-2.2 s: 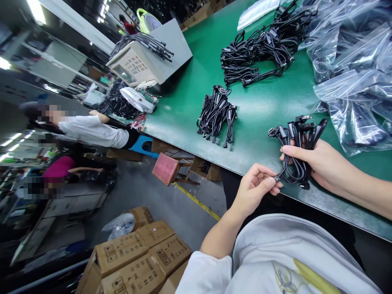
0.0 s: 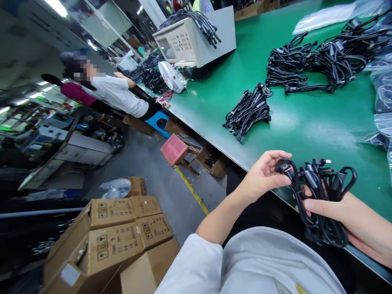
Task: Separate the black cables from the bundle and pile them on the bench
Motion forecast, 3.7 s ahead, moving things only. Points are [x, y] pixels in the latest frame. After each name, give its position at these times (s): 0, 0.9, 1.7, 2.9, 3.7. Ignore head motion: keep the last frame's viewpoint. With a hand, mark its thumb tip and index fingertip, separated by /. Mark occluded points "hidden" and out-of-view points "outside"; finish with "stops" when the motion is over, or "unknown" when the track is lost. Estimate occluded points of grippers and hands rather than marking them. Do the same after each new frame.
bundle of black cables: [326, 200] [334, 188] [350, 172] [344, 176] hidden
coiled black cable: [297, 192] [304, 188] [325, 173] [321, 174] [320, 174]
left hand: [299, 181]/[288, 161] [289, 167]/[289, 167] [322, 227]/[305, 204] [313, 209]/[307, 205] [288, 180]/[295, 179]
right hand: [301, 205]/[300, 195] [303, 196]/[302, 190] [318, 176]/[329, 176] [315, 176]/[328, 175] unknown

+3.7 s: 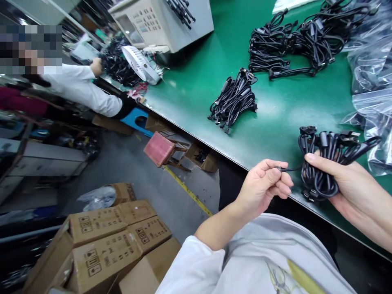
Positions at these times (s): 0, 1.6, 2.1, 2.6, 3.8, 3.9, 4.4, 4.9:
coiled black cable: [308, 159] [198, 168] [201, 170] [230, 183] [267, 164] stops
left hand: [279, 168]/[285, 167] [181, 183]/[197, 178] [187, 190]/[199, 183] [213, 208]/[216, 199] [263, 188]/[253, 180] [265, 190]/[254, 182] [266, 191]/[254, 182] [254, 183]/[249, 176]

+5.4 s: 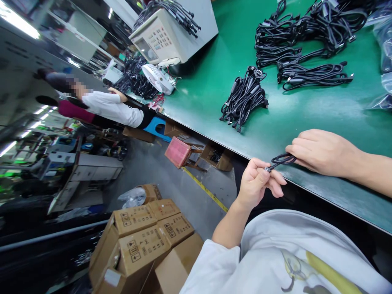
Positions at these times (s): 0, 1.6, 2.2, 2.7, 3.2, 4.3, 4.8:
coiled black cable: [284, 159] [236, 186] hidden hidden hidden hidden hidden
coiled black cable: hidden hidden hidden hidden hidden [342, 147] [338, 154]
left hand: [265, 170]/[266, 168] [232, 189]/[235, 188] [261, 142]/[261, 142] [224, 148]/[224, 146] [255, 99]/[253, 92] [347, 133]/[323, 130] [343, 144]/[322, 140]

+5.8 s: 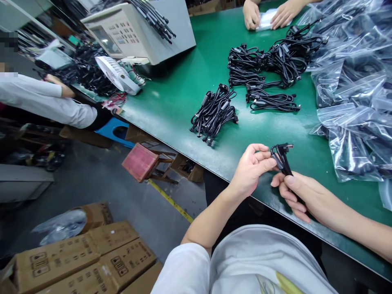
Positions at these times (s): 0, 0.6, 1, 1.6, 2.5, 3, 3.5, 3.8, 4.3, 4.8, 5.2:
coiled black cable: [285, 166] [283, 164] [284, 168] [345, 138] [344, 146] [353, 146] [348, 147] [346, 146] [338, 149] [346, 149] [345, 154]
left hand: [281, 159]/[269, 151] [281, 159]/[269, 151] [280, 159]/[271, 150] [326, 195]/[312, 184] [313, 186]/[297, 179] [312, 185]/[299, 180] [311, 184]/[298, 182] [309, 185]/[297, 183] [314, 189]/[297, 184] [317, 192]/[300, 185] [265, 158]/[261, 147]
right hand: [282, 175]/[273, 185] [279, 178]/[279, 189] [276, 180]/[279, 190] [335, 131]/[335, 139] [326, 135]/[336, 155] [332, 137]/[344, 154] [326, 138]/[340, 157] [324, 138]/[339, 160] [317, 140]/[333, 160] [319, 141]/[339, 160] [318, 139]/[316, 149]

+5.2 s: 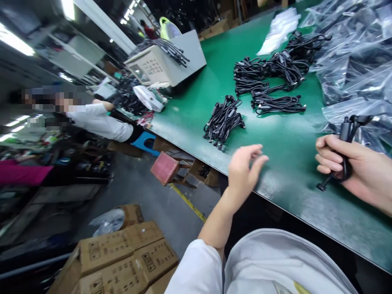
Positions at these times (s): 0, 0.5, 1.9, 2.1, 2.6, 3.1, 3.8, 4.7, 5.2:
coiled black cable: [345, 149] [334, 158] [311, 172] [310, 171] [303, 175] [316, 165] [344, 145] [341, 152] [340, 152]
coiled black cable: hidden [226, 116] [292, 173] [291, 172] [289, 170] [301, 165] [326, 146] [325, 155] [324, 155]
left hand: [267, 157]/[263, 147] [233, 125]/[236, 126] [283, 161]/[278, 156] [282, 159]/[271, 151] [281, 164]/[285, 151] [282, 164]/[281, 143] [303, 176]/[307, 184] [307, 179]/[310, 191] [306, 179]/[310, 193]
right hand: [316, 137]/[316, 146] [299, 152]/[297, 159] [285, 173]/[290, 187] [285, 172]/[289, 184] [279, 180]/[296, 190] [293, 160]/[293, 170] [313, 141]/[317, 148] [307, 141]/[318, 152] [307, 142]/[316, 153]

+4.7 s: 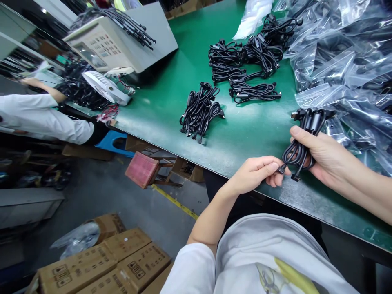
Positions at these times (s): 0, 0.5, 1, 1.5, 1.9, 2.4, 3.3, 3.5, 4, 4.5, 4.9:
coiled black cable: [314, 135] [313, 135] [319, 133] [317, 134] [309, 132] [307, 141] [340, 130] [346, 126] [311, 145] [301, 148] [300, 149]
coiled black cable: [300, 139] [300, 139] [304, 139] [301, 142] [297, 135] [300, 139] [320, 136] [323, 133] [296, 147] [288, 151] [286, 152]
coiled black cable: hidden hidden hidden hidden hidden [217, 114] [282, 156] [284, 161] [272, 156] [272, 166] [273, 166]
left hand: [285, 163]/[288, 175] [284, 163]/[288, 176] [299, 189]/[288, 172] [298, 184]/[287, 178] [223, 131]/[218, 121] [220, 123]/[215, 118] [271, 156]/[283, 177] [275, 159]/[286, 179] [264, 160]/[270, 159] [265, 157]/[266, 146] [264, 154]/[265, 145]
right hand: [284, 126]/[294, 136] [284, 127]/[293, 138] [286, 127]/[300, 136] [284, 129]/[299, 137] [288, 127]/[286, 136] [280, 141]/[275, 144] [288, 137]/[281, 131] [290, 138]/[283, 131] [275, 154]/[284, 164] [267, 165]/[273, 160] [269, 163]/[274, 161]

